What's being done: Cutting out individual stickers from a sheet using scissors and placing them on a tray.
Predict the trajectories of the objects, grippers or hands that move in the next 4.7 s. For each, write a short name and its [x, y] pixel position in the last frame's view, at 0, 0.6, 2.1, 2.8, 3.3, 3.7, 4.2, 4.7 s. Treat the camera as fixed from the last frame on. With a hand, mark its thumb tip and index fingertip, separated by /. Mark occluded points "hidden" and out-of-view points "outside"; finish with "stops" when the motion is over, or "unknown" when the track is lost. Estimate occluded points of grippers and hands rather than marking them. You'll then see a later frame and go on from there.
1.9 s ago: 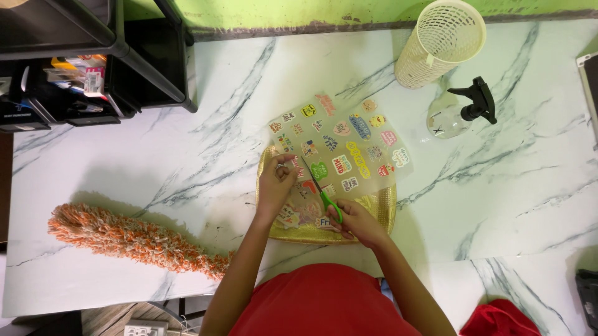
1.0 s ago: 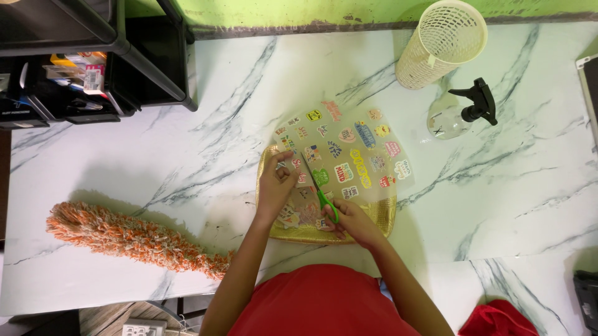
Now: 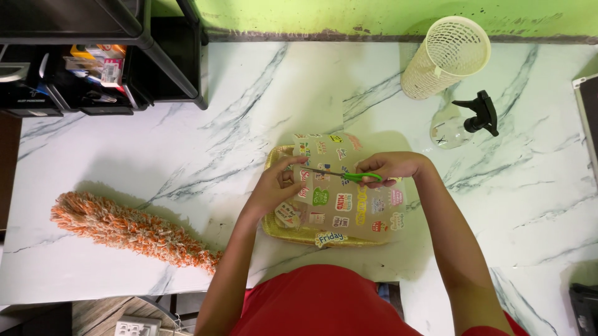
green-handled scissors: [344, 175] [339, 172] [345, 181] [347, 189] [341, 210] [334, 206] [329, 200] [331, 196]
clear sticker sheet: [346, 187] [344, 186] [353, 182] [355, 182] [356, 178] [360, 177] stops
pink Sunday sticker: [304, 184] [303, 184] [310, 191] [313, 196] stops
left hand: [304, 185]/[306, 159] [304, 186]/[306, 159] [311, 196]/[315, 165] [312, 189]/[312, 169] [305, 172]/[303, 159] [311, 170]/[309, 155] [312, 172]/[310, 156] [314, 174]/[311, 158]
right hand: [362, 182]/[364, 189] [356, 178]/[361, 184] [361, 191]/[366, 195] [361, 199]/[363, 202] [353, 227]/[356, 232] [340, 222]/[334, 231] [337, 213]/[323, 225] [334, 211]/[327, 221]

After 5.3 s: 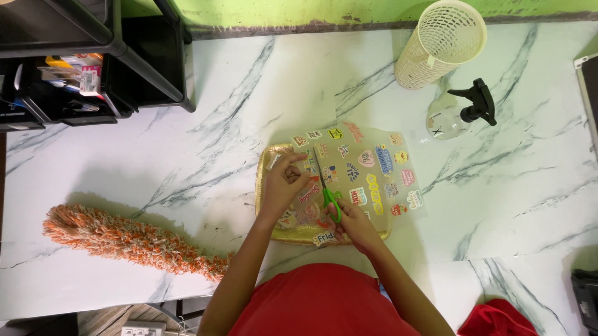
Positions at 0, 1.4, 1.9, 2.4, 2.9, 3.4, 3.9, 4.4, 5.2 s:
green-handled scissors: [325, 189] [346, 185] [354, 168] [350, 166] [344, 166] [340, 167] [338, 188] [321, 198] [319, 191]
white sticker with red lettering: [300, 141] [303, 148] [307, 146] [306, 147] [303, 148] [306, 149] [283, 153] [287, 154] [289, 157]
left hand: [309, 174]/[306, 157] [302, 180]/[304, 155] [303, 182]/[307, 153] [302, 183]/[306, 153] [303, 187]/[307, 154] [305, 188]/[310, 156] [290, 165]/[291, 156] [292, 164]/[289, 160] [296, 170]/[296, 165]
right hand: [331, 205]/[325, 215] [360, 196]/[362, 203] [376, 176]/[375, 181] [368, 175]/[372, 178] [363, 174]/[365, 177] [358, 175]/[360, 178] [352, 201]/[354, 205] [329, 213]/[324, 223] [326, 205]/[325, 216]

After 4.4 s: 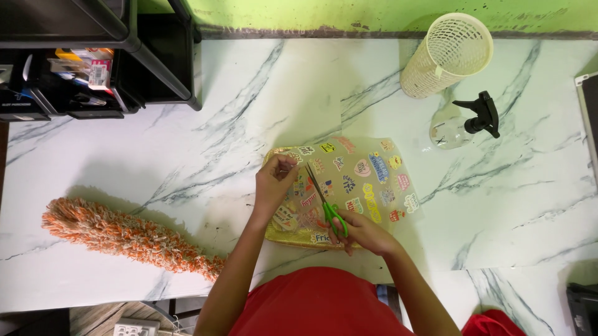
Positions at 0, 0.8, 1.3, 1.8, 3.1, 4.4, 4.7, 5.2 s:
green-handled scissors: [325, 203] [324, 196] [326, 192] [327, 190] [339, 185] [348, 178] [344, 188] [343, 210]
clear sticker sheet: [354, 183] [357, 181] [359, 181] [364, 178] [363, 172] [319, 96] [318, 95] [312, 104]
white sticker with red lettering: [293, 158] [295, 161] [298, 163] [298, 167] hidden [288, 196] stops
left hand: [297, 169]/[294, 164] [301, 174]/[301, 169] [302, 176]/[301, 171] [304, 180]/[303, 174] [298, 172]/[294, 160] [281, 123]/[273, 117] [283, 141]/[269, 122] [315, 212]/[313, 190]
right hand: [333, 218]/[327, 228] [330, 210]/[328, 222] [335, 205]/[332, 216] [335, 203]/[333, 212] [340, 200]/[340, 205] [348, 195]/[346, 199] [344, 203]/[342, 206] [340, 224]/[336, 225]

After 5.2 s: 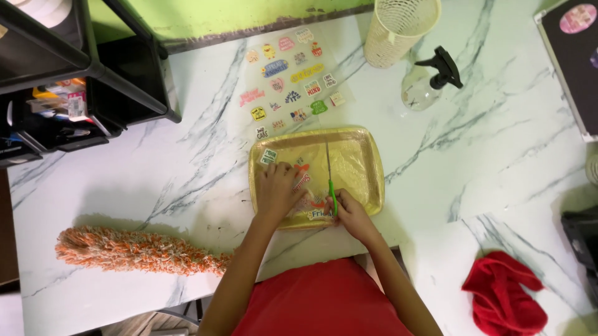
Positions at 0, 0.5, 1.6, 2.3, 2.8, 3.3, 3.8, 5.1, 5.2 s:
green-handled scissors: [331, 185] [332, 210] [296, 241] [229, 232] [209, 218] [222, 218] [217, 222] [228, 213] [229, 213]
pink Sunday sticker: [303, 182] [302, 190] [286, 204] [199, 202] [169, 191] [184, 190] [174, 195] [196, 201] [198, 202]
left hand: [304, 192]/[298, 172] [304, 198]/[299, 178] [287, 205]/[287, 186] [209, 212]/[200, 195] [182, 199]/[172, 184] [197, 200]/[189, 185] [188, 195]/[172, 180] [209, 200]/[204, 194] [211, 201]/[204, 195]
right hand: [330, 198]/[328, 201] [329, 224]/[325, 226] [291, 260]/[287, 252] [233, 251]/[226, 250] [213, 236]/[210, 239] [221, 241]/[221, 241] [216, 240]/[216, 242] [228, 232]/[227, 239] [228, 232]/[229, 237]

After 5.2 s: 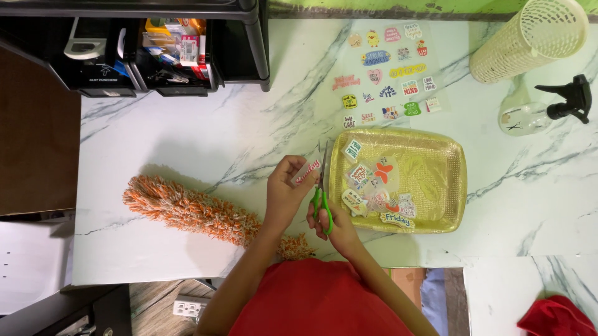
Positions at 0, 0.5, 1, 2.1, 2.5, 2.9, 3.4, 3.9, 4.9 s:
green-handled scissors: [320, 189] [324, 193] [326, 193] [329, 190] [327, 195] [333, 191] [335, 190] [333, 191] [327, 197]
pink Sunday sticker: [307, 172] [306, 170] [307, 170] [307, 170] [308, 165] [316, 168] [319, 170] [315, 166] [314, 154]
left hand: [315, 173]/[308, 165] [313, 173]/[307, 160] [313, 173]/[308, 157] [315, 175]/[312, 155] [310, 170]/[309, 159] [321, 173]/[319, 167] [325, 174]/[322, 171] [319, 170]/[316, 166] [312, 160]/[309, 148]
right hand: [321, 208]/[311, 213] [327, 213]/[318, 218] [329, 214]/[320, 218] [334, 212]/[323, 215] [332, 215]/[322, 219] [340, 214]/[323, 214] [343, 211]/[325, 216] [340, 214]/[327, 218] [332, 218]/[328, 227]

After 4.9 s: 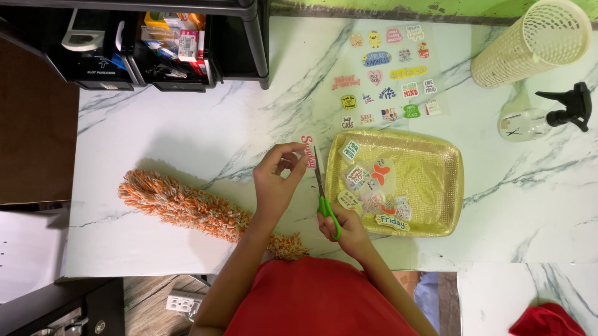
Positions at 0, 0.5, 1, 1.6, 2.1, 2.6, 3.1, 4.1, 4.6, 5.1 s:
pink Sunday sticker: [308, 152] [314, 153] [317, 155] [318, 157] stops
left hand: [307, 158]/[304, 147] [311, 162]/[307, 146] [314, 163]/[310, 147] [316, 165]/[312, 151] [314, 167]/[311, 154] stops
right hand: [327, 217]/[323, 225] [330, 217]/[320, 224] [338, 221]/[318, 223] [344, 224]/[319, 227] [343, 230]/[320, 229] [339, 235]/[324, 227] [342, 236]/[324, 227] [343, 235]/[323, 227] stops

